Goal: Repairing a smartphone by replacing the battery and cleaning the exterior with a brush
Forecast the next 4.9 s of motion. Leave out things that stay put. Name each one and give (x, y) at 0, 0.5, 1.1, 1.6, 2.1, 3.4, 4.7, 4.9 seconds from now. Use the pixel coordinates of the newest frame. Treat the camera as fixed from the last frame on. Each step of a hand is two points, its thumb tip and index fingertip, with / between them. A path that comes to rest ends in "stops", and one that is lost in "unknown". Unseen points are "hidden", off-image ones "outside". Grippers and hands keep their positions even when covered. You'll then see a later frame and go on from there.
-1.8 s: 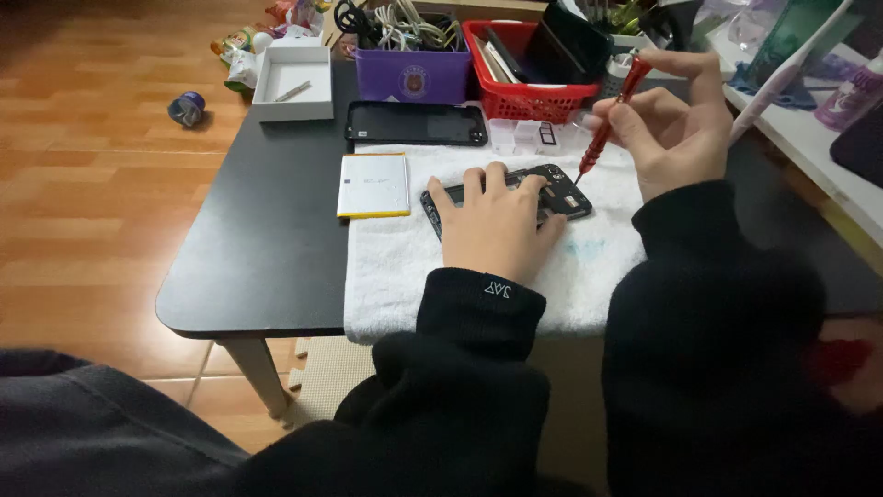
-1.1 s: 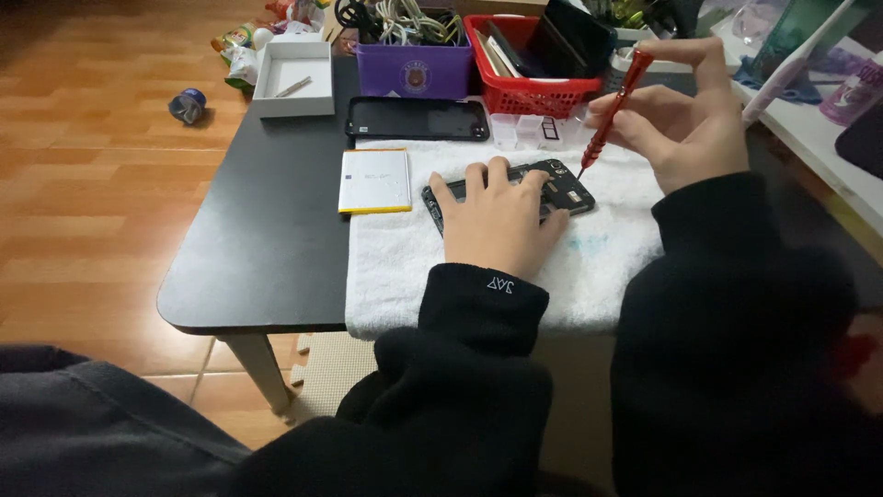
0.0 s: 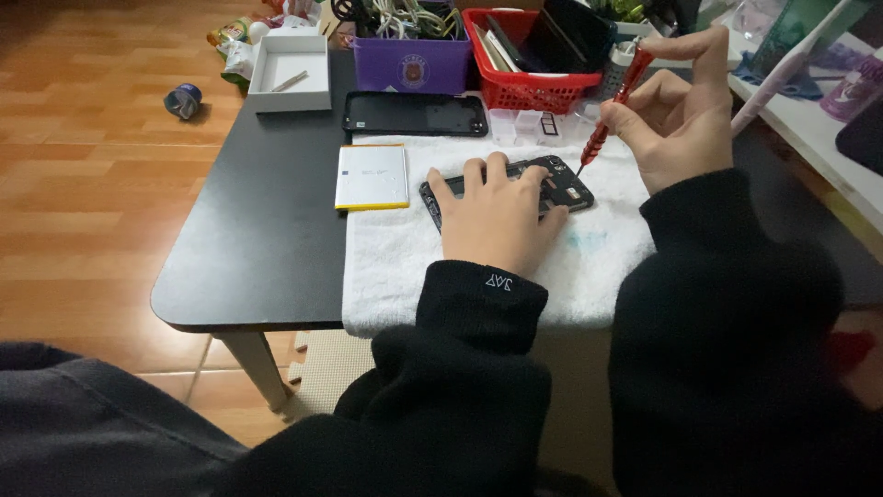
red precision screwdriver: (613, 108) (701, 70) (673, 87) (678, 91) (672, 93) (666, 94) (632, 63) (573, 87)
opened black smartphone: (506, 195) (506, 195) (508, 195) (508, 199) (543, 204) stops
left hand: (561, 208)/(538, 185) (563, 210)/(536, 184) (552, 219)/(500, 130) (605, 217)/(553, 136) (616, 248)/(618, 196) (514, 124)/(513, 132) (426, 171)/(441, 170) (454, 191)/(445, 187)
right hand: (601, 107)/(649, 54) (709, 59)/(793, 25) (700, 74)/(741, 59) (706, 77)/(746, 66) (698, 79)/(735, 76) (687, 78)/(731, 68) (691, 29)/outside (608, 55)/(655, 21)

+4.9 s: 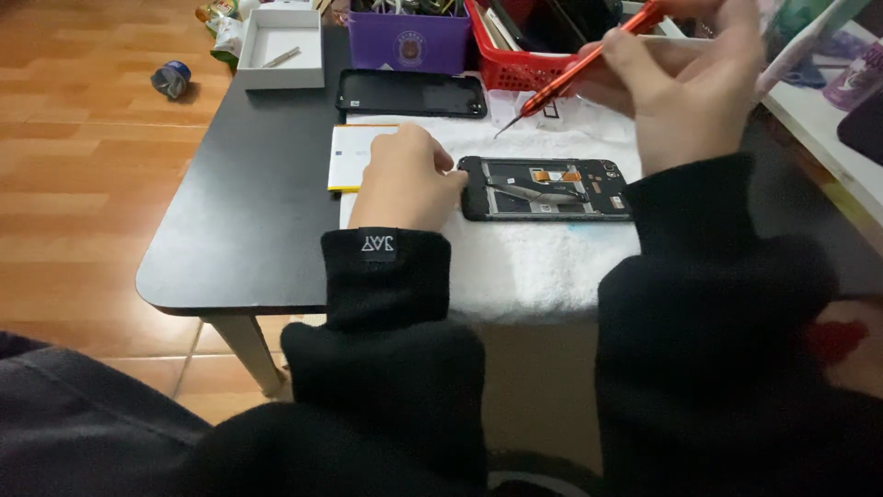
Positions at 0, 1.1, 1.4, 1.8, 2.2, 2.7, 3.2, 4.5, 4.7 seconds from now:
red precision screwdriver: (579, 66) (542, 99) (541, 100) (539, 102) (535, 105) (539, 102) (536, 104) (500, 90) (500, 86)
left hand: (454, 174)/(445, 170) (442, 188)/(471, 154) (443, 182)/(472, 155) (443, 184)/(472, 158) (458, 165)/(462, 159) (457, 172)/(462, 161) (459, 170)/(462, 159) (458, 195)/(472, 161) (458, 195)/(476, 161)
right hand: (618, 32)/outside (560, 67)/(596, 41) (558, 69)/(597, 46) (555, 68)/(596, 50) (553, 73)/(591, 49) (557, 73)/(595, 46) (552, 72)/(591, 48) (479, 85)/(522, 26) (471, 84)/(524, 23)

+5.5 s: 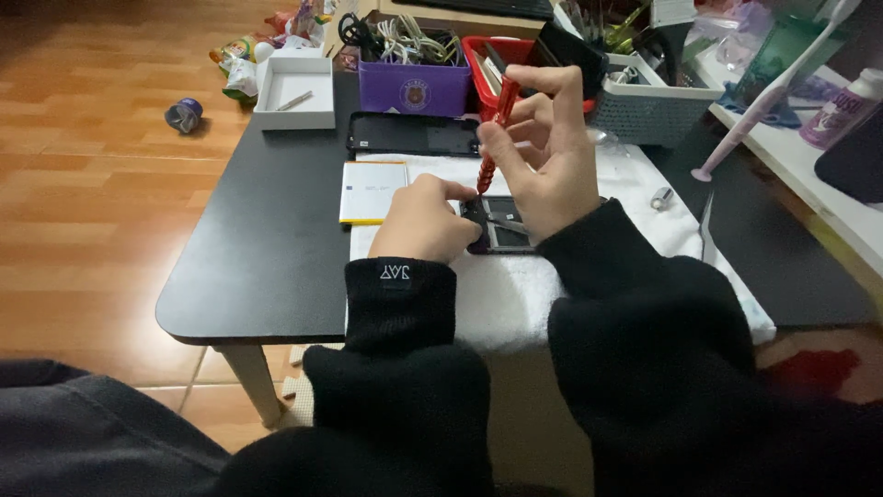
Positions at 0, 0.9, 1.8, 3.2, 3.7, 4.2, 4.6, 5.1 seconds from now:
right hand: (481, 123)/(514, 78) (493, 136)/(516, 80) (485, 141)/(521, 80) (483, 135)/(513, 82) (507, 135)/(526, 76) (483, 138)/(521, 84) (496, 140)/(519, 82) (476, 141)/(501, 85)

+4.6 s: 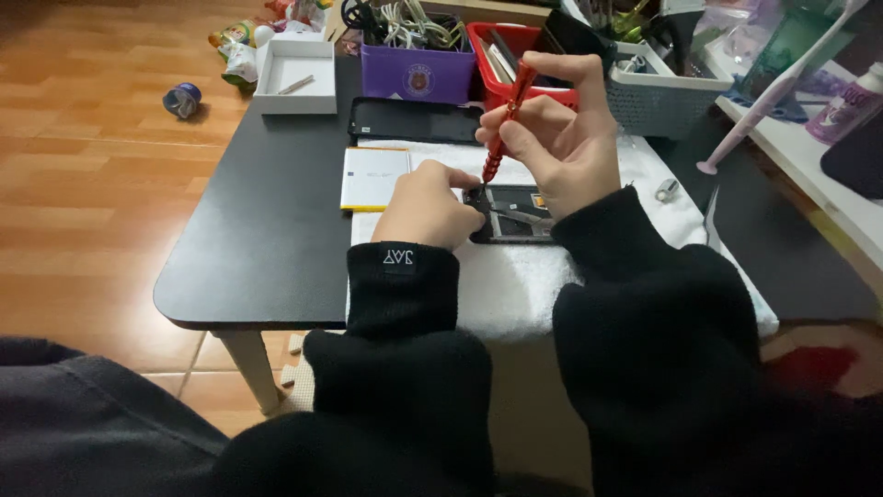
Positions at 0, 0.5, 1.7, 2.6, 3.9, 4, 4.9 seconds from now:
red precision screwdriver: (506, 124) (496, 125) (690, 100) (660, 109) (665, 110) stops
left hand: (464, 220)/(475, 186) (464, 220)/(472, 186) (489, 250)/(469, 218) (510, 248)/(471, 191) stops
right hand: (501, 125)/(527, 65) (481, 126)/(508, 67) (711, 89)/(767, 69) (670, 101)/(725, 92) (682, 98)/(732, 86) (680, 99)/(729, 92) (686, 98)/(739, 81)

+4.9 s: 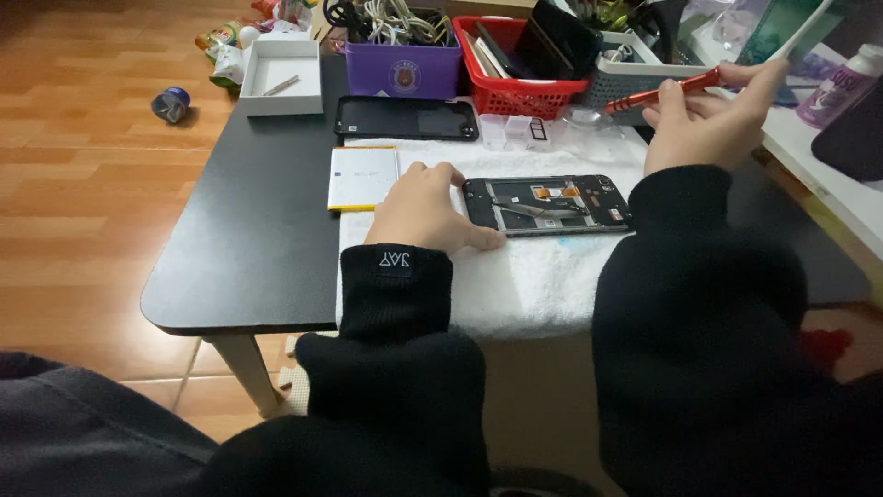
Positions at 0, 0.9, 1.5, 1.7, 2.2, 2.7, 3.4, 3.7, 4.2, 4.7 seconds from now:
red precision screwdriver: (655, 95) (624, 70) (541, 133) (540, 136) (571, 115) (574, 115) (571, 116) (572, 117) (586, 95) (579, 99)
left hand: (505, 242)/(461, 188) (447, 196)/(459, 199) (450, 202)/(464, 203) (457, 201)/(463, 202) (481, 221)/(486, 223) (485, 218)/(475, 225) (472, 213)/(465, 218) (457, 212)/(461, 215) (503, 144)/(504, 150) (497, 149)/(499, 156)
right hand: (674, 85)/(726, 66) (648, 48)/(708, 25) (551, 113)/(588, 79) (549, 118)/(583, 80) (591, 93)/(628, 70) (593, 95)/(629, 67) (590, 93)/(626, 70) (591, 94)/(626, 69) (617, 80)/(651, 56) (606, 83)/(649, 59)

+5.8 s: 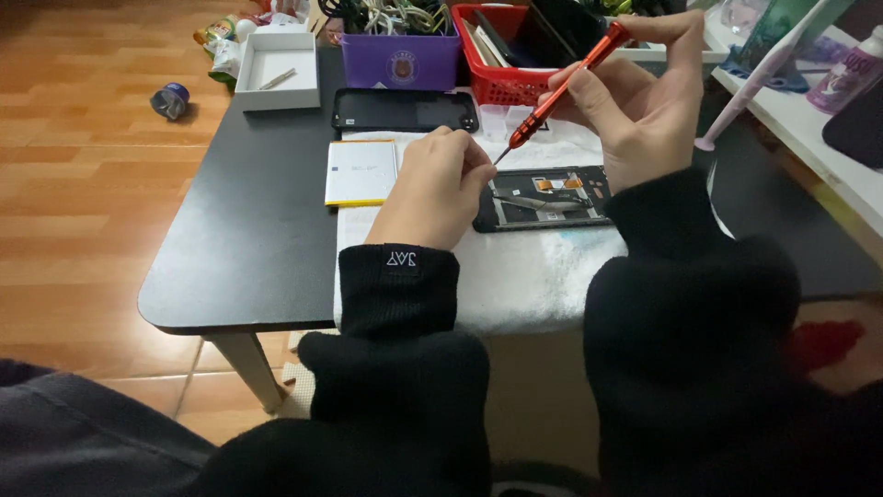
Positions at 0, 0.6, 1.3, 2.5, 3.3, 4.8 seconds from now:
red precision screwdriver: (559, 92) (524, 103) (509, 110) (494, 125) stops
left hand: (487, 166)/(485, 177) (478, 185)/(478, 191) (454, 110)/(489, 206) (457, 115)/(479, 212) (499, 237)/(468, 217) (499, 233)/(476, 218)
right hand: (569, 74)/(618, 37) (521, 82)/(557, 28) (506, 91)/(538, 43) (487, 109)/(513, 65) (467, 124)/(510, 52) (475, 111)/(526, 56)

